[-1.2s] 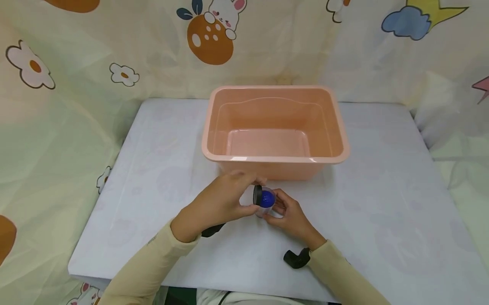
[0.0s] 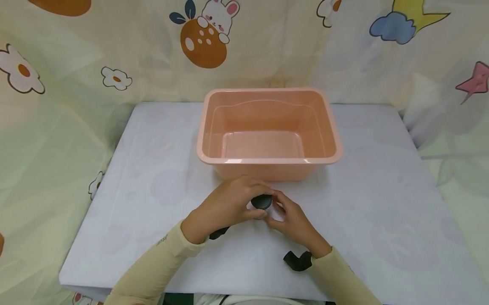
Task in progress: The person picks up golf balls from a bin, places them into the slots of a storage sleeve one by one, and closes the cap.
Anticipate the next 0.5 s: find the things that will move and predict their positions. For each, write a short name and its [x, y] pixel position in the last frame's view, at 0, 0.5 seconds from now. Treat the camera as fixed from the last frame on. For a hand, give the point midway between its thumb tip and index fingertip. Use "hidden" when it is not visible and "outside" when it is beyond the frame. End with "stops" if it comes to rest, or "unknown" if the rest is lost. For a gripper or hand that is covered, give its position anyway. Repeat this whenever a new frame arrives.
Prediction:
left hand: [271, 204] [256, 199]
right hand: [266, 207] [277, 203]

